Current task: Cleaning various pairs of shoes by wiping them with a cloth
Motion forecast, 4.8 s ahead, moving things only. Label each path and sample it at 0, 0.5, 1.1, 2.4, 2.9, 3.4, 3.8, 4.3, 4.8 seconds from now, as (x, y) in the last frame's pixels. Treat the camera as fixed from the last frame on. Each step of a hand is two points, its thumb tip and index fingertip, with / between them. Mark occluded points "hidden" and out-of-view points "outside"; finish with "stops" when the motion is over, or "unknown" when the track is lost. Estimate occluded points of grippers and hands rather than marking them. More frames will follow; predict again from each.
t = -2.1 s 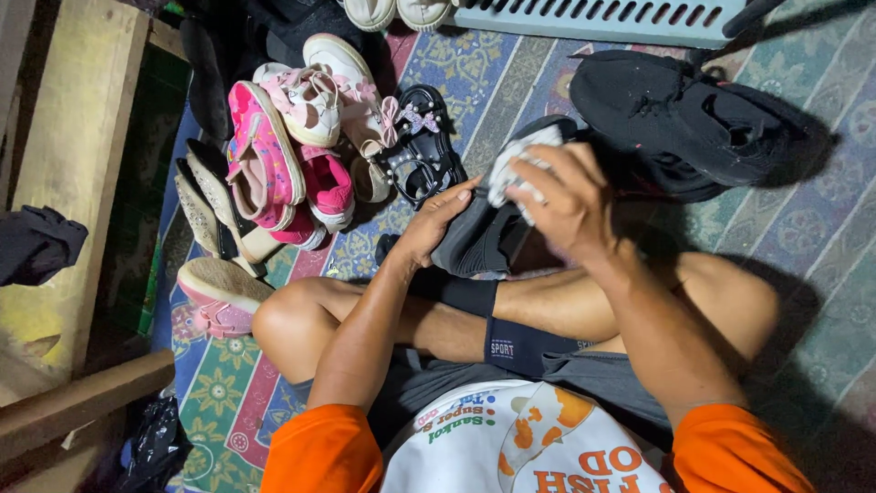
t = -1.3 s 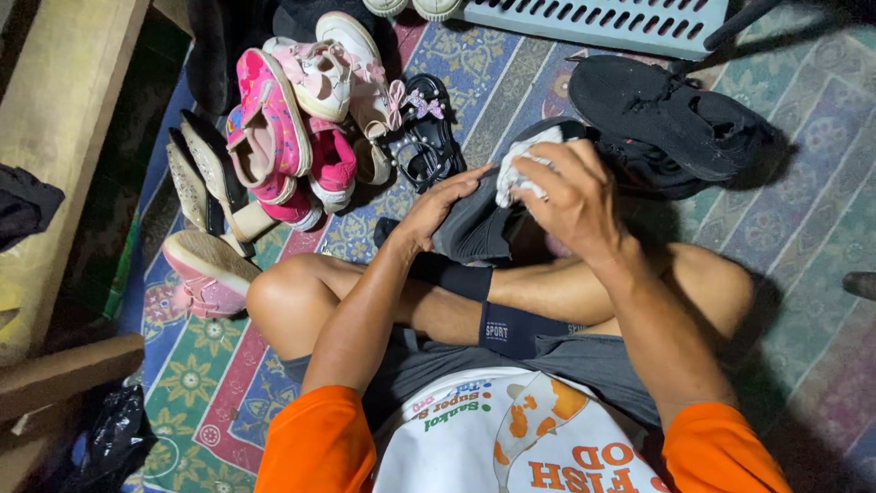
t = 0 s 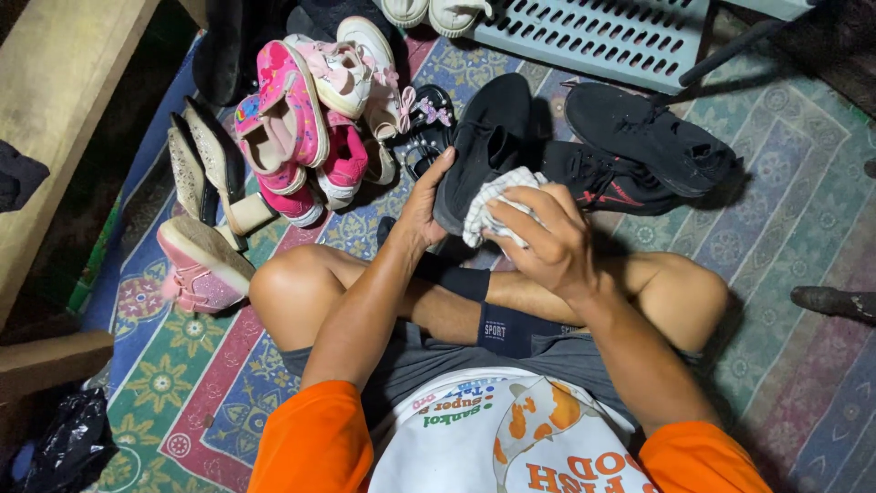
black knit sneaker: (480, 153) (500, 156) (506, 162) (490, 153) (483, 136) (491, 146) (505, 159) (512, 172) (514, 177)
white checked cloth: (498, 203) (514, 197) (579, 128) (546, 132) (504, 182) (509, 176) (563, 132) (575, 126) (574, 125)
left hand: (456, 154)/(472, 150) (457, 165)/(476, 168) (463, 173)/(480, 156) (452, 169)/(460, 147) (453, 165)/(460, 149) (449, 158)/(463, 152) (466, 170)/(476, 142) (470, 193)/(482, 161) (481, 197)/(490, 161)
right hand: (486, 226)/(489, 207) (505, 217)/(506, 200) (574, 131)/(589, 110) (542, 145)/(553, 120) (501, 207)/(495, 191) (500, 198)/(498, 183) (557, 138)/(566, 119) (569, 131)/(579, 113) (568, 131)/(578, 111)

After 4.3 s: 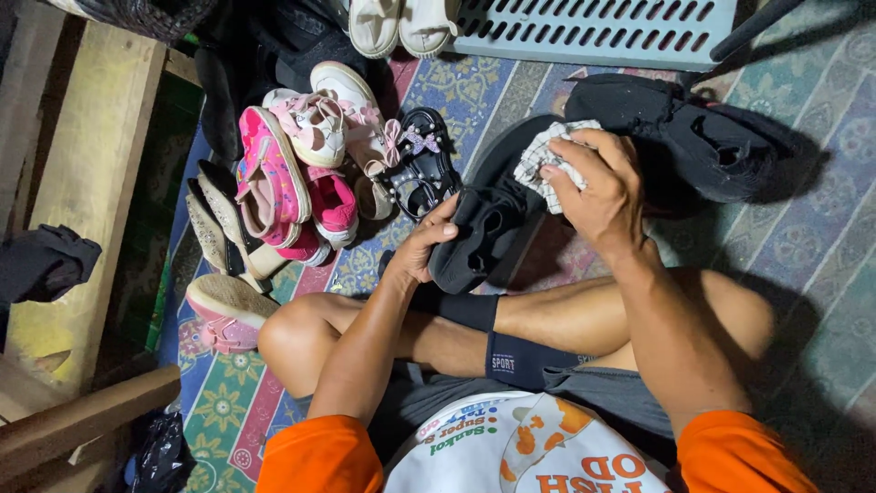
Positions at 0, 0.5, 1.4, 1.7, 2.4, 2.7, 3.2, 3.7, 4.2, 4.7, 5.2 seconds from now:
black knit sneaker: (501, 201) (502, 208) (498, 215) (495, 217) (492, 214) (490, 211) (493, 208) (493, 208) (476, 190) (481, 188) (497, 205)
white checked cloth: (550, 159) (549, 158) (530, 164) (507, 185) (510, 183) (505, 196) (476, 254) (524, 222) (504, 218) (508, 219) (523, 200)
left hand: (455, 232)/(469, 191) (465, 237)/(476, 192) (464, 216)/(475, 193) (465, 212)/(473, 189) (466, 203)/(474, 187) (465, 202)/(473, 184) (466, 208)/(476, 189) (457, 211)/(467, 187) (438, 203)/(454, 186) (437, 202)/(466, 200) (459, 225)/(467, 192)
right hand: (545, 164)/(552, 144) (544, 164)/(550, 142) (526, 178)/(530, 153) (498, 205)/(497, 183) (506, 201)/(502, 184) (499, 216)/(496, 199) (478, 273)/(467, 258) (525, 223)/(533, 199) (508, 220)/(514, 201) (508, 224)/(515, 202) (520, 205)/(521, 185)

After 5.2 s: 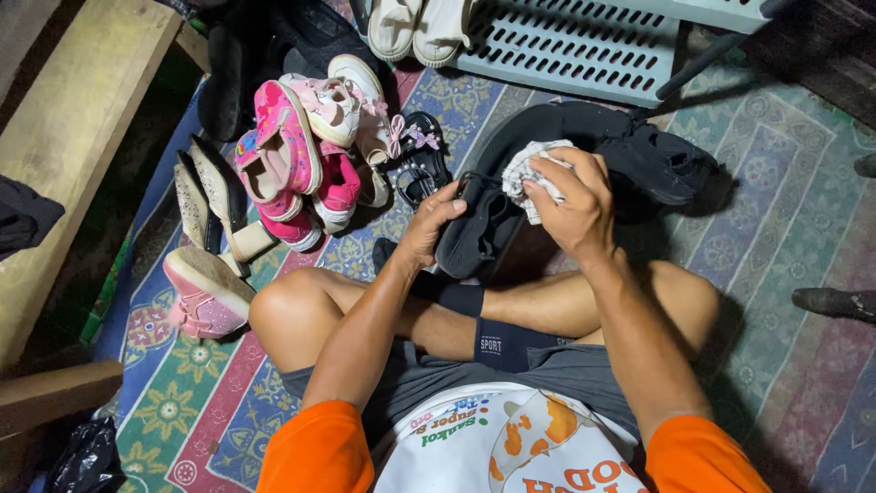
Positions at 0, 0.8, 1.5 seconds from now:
black knit sneaker: (497, 192) (493, 181) (490, 145)
white checked cloth: (531, 175) (542, 170) (525, 207)
left hand: (462, 206)/(468, 180) (466, 202)/(467, 172) (461, 159)/(453, 141)
right hand: (527, 180)/(532, 160) (548, 167)/(554, 147) (516, 201)/(524, 167)

